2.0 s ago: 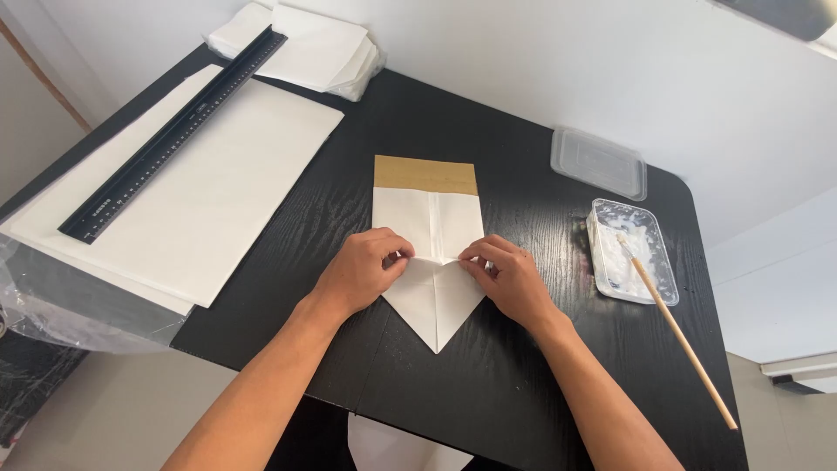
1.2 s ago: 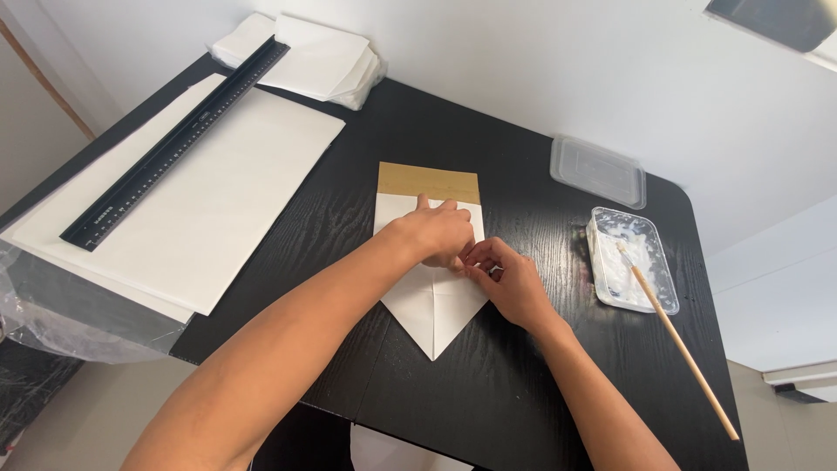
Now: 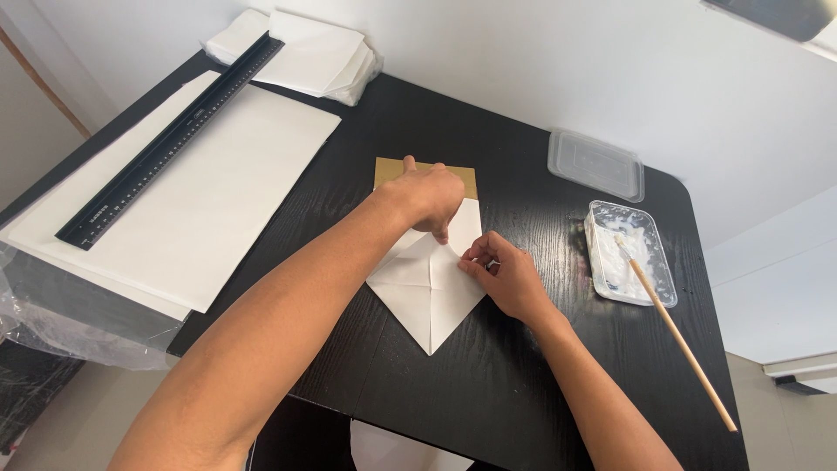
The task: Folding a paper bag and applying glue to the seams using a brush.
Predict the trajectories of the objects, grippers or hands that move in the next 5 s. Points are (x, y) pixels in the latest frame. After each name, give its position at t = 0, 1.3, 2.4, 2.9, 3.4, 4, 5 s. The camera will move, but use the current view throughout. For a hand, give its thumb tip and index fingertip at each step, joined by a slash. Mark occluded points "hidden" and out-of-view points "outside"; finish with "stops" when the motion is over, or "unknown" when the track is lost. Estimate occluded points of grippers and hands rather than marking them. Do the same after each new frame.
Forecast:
left hand: (439, 235)/(441, 230) (398, 257)/(400, 252) (397, 266)/(403, 265) (394, 275)/(400, 282) (400, 283)/(414, 294) (404, 287)/(419, 297) (399, 281)/(405, 279)
right hand: (463, 266)/(473, 259) (464, 267)/(471, 259) (465, 279)/(452, 273) (466, 292)/(447, 288) (466, 302)/(437, 300) (458, 303)/(436, 301) (456, 312)/(434, 304)

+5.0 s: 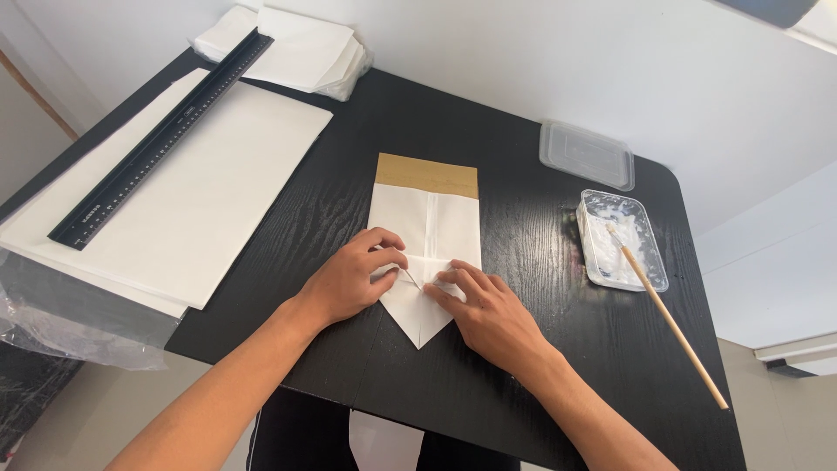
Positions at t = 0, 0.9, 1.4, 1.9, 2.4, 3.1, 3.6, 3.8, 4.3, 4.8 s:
long wooden glue brush: (662, 309) (662, 309) (683, 299) (715, 234) (726, 240) (735, 239) (682, 260) (655, 271) (571, 283) (537, 303)
left hand: (397, 272)/(403, 270) (395, 265)/(403, 256) (396, 265)/(403, 257) (395, 266)/(403, 253) stops
right hand: (454, 301)/(432, 295) (553, 340)/(552, 321) (683, 317)/(727, 300) (715, 230)/(710, 235) (753, 234)/(747, 241) (798, 252)/(779, 252) (730, 273)/(722, 280) (692, 276)/(677, 282) (602, 293)/(590, 288) (556, 313)/(552, 306)

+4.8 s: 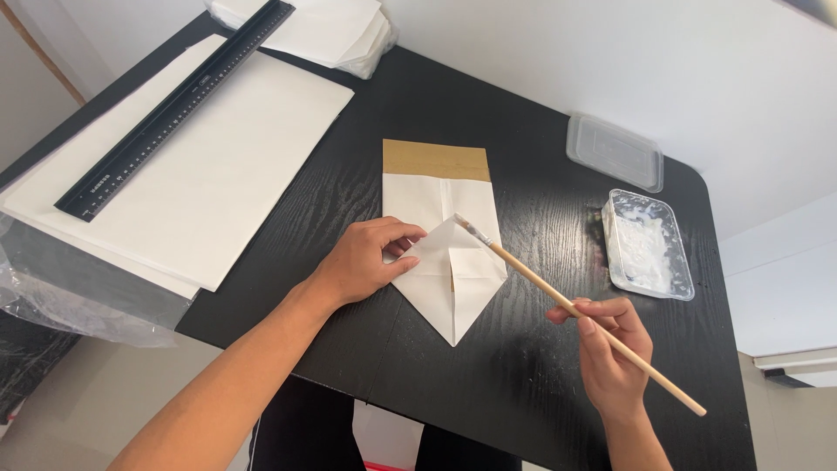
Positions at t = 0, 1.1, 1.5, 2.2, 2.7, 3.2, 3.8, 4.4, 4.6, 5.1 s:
long wooden glue brush: (575, 311) (538, 331) (532, 337) (548, 329) (545, 331) (548, 327) (544, 335) (532, 339) (540, 334) (550, 340)
right hand: (585, 319)/(582, 311) (536, 331)/(546, 338) (526, 335)/(537, 342) (550, 337)/(552, 340) (545, 342)/(551, 338) (545, 344)/(547, 339) (542, 344)/(550, 337) (528, 343)/(532, 342) (537, 339)/(522, 342) (545, 341)/(543, 337)

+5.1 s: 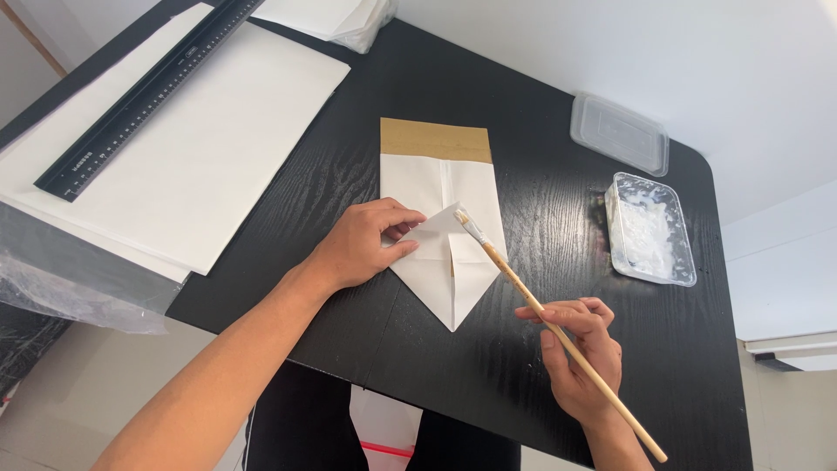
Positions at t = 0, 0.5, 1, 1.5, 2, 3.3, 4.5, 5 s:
long wooden glue brush: (553, 327) (542, 328) (532, 329) (526, 329) (520, 331) (654, 205) (616, 211) (619, 213)
right hand: (547, 328)/(545, 324) (535, 329)/(526, 327) (526, 330)/(519, 325) (522, 329)/(514, 324) (514, 333)/(506, 326) (670, 200)/(657, 195) (612, 210)/(608, 204) (611, 211)/(607, 205)

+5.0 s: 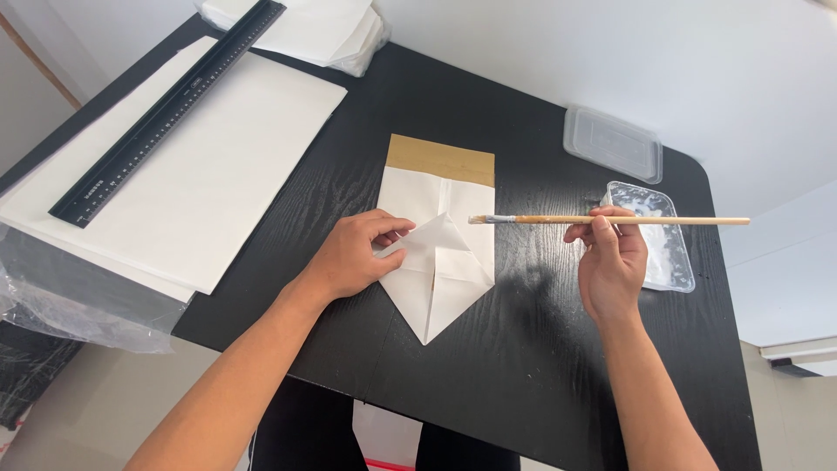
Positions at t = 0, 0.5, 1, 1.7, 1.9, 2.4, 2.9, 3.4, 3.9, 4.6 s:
right hand: (600, 218)/(597, 213) (599, 218)/(596, 213) (593, 217)/(587, 216) (582, 219)/(576, 216) (580, 219)/(576, 217) (581, 219)/(577, 216) (582, 219)/(576, 216) stops

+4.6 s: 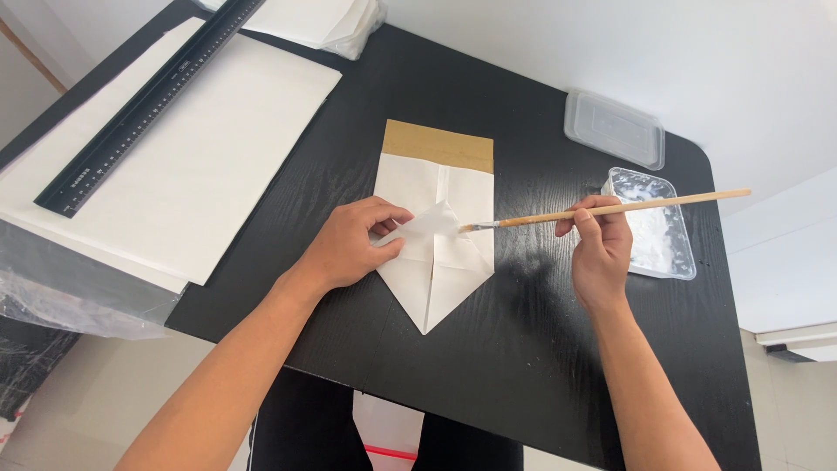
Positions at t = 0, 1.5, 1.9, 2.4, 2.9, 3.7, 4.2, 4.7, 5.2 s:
long wooden glue brush: (603, 211) (616, 212) (783, 218) (766, 233) (750, 232) (715, 231) (752, 236) (590, 298) (546, 313)
right hand: (583, 207)/(575, 209) (625, 214)/(618, 206) (780, 213)/(773, 213) (752, 213)/(741, 221) (735, 219)/(731, 222) (697, 228)/(689, 220) (747, 220)/(735, 210) (575, 284)/(574, 282) (527, 300)/(531, 299)

